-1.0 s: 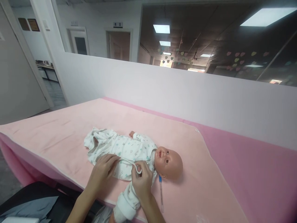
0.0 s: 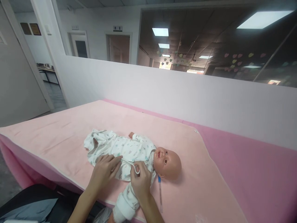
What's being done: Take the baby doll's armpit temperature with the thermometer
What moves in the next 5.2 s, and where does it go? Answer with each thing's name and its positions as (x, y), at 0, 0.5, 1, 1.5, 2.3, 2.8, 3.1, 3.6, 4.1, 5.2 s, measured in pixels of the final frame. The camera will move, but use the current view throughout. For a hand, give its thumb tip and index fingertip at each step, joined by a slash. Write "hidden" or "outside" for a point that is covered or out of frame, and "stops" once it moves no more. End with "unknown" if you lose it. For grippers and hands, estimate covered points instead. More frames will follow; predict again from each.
white patterned baby onesie: (124, 153) (124, 152) (124, 153) (124, 153) (124, 153) (125, 153) (125, 153) (124, 160) (125, 158) (126, 160)
left hand: (120, 162)/(122, 158) (119, 161)/(123, 155) (118, 161)/(121, 159) (120, 159)/(123, 156) (119, 160)/(121, 159) (122, 159)/(123, 159) (119, 159)/(119, 160) (131, 151)/(134, 146) (135, 141)/(137, 143) (149, 138)/(148, 139)
right hand: (135, 165)/(134, 168) (135, 166)/(133, 167) (135, 165)/(133, 167) (135, 165)/(133, 167) (135, 165)/(133, 167) (134, 165)/(133, 167) (136, 169)/(134, 166) (161, 197)/(161, 193) unknown

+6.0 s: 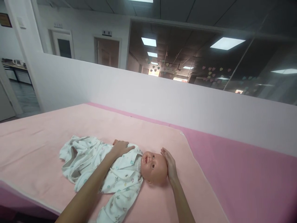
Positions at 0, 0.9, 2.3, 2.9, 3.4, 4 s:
right hand: (165, 151)/(162, 147) (164, 152)/(160, 151) (162, 153)/(157, 152) (163, 153)/(157, 152) (163, 152)/(158, 152) (164, 152)/(161, 150)

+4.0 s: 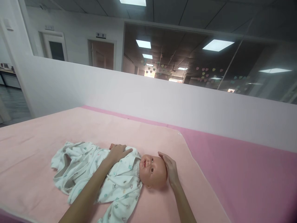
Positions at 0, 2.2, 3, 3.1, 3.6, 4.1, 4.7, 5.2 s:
thermometer with blue tip: hidden hidden hidden hidden (135, 162) (137, 165) (142, 172) (154, 211)
white patterned baby onesie: (110, 174) (110, 174) (100, 171) (99, 171) (98, 174) (101, 173) (102, 172) (100, 175)
left hand: (132, 149)/(126, 153) (119, 172)/(126, 157) (116, 156)/(120, 158) (116, 156)/(121, 158) (114, 169)/(117, 165) (107, 176)/(108, 171) (106, 168)/(107, 172) (133, 168)/(134, 164)
right hand: (163, 155)/(160, 153) (166, 159)/(163, 156) (127, 157)/(125, 158) (128, 157)/(125, 159) (137, 167)/(130, 164) (155, 156)/(154, 156) (154, 156)/(158, 164) (156, 208)/(160, 219)

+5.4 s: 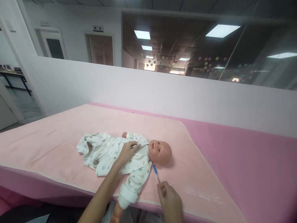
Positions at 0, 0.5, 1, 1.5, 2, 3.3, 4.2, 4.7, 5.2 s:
thermometer with blue tip: (158, 178) (153, 170) (155, 166) (158, 163) stops
white patterned baby onesie: (118, 156) (117, 155) (118, 150) stops
left hand: (141, 145)/(142, 147) (136, 141)/(137, 144) (137, 143)/(139, 143) (138, 146)/(138, 147) (138, 151)/(139, 148) (137, 150)/(138, 150) (136, 149)/(135, 151) (137, 149)/(139, 148) (129, 153)/(130, 147)
right hand: (160, 184)/(162, 192) (154, 168)/(154, 175) (140, 149)/(136, 149) (140, 151)/(135, 149) (141, 151)/(138, 148) (141, 151)/(137, 149) (140, 151)/(137, 149) (140, 151)/(136, 148) (134, 154)/(128, 152)

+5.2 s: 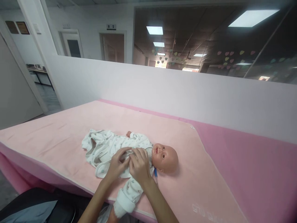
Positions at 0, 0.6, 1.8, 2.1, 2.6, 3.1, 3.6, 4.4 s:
left hand: (130, 156)/(132, 149) (127, 152)/(131, 146) (130, 154)/(133, 149) (129, 154)/(131, 150) (127, 153)/(130, 149) (128, 150)/(130, 146) (119, 157)/(125, 155) (118, 154)/(122, 150)
right hand: (134, 158)/(129, 155) (131, 154)/(130, 155) (132, 151)/(131, 153) (133, 151)/(131, 153) (132, 151)/(130, 153) (128, 156)/(127, 153) (123, 157)/(121, 152) (124, 157)/(123, 156)

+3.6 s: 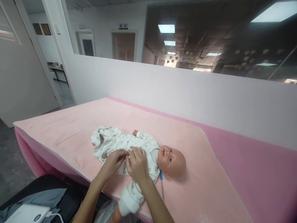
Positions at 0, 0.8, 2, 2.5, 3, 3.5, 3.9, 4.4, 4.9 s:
left hand: (125, 156)/(131, 155) (125, 153)/(129, 150) (124, 157)/(129, 152) (124, 156)/(129, 152) (124, 155)/(128, 150) (124, 155)/(128, 150) (124, 156)/(128, 152) (124, 156)/(126, 156) (124, 157)/(127, 155)
right hand: (129, 157)/(127, 151) (130, 156)/(129, 155) (131, 154)/(130, 157) (132, 153)/(131, 157) (132, 153)/(131, 156) (132, 153)/(131, 156) (129, 155)/(130, 156) stops

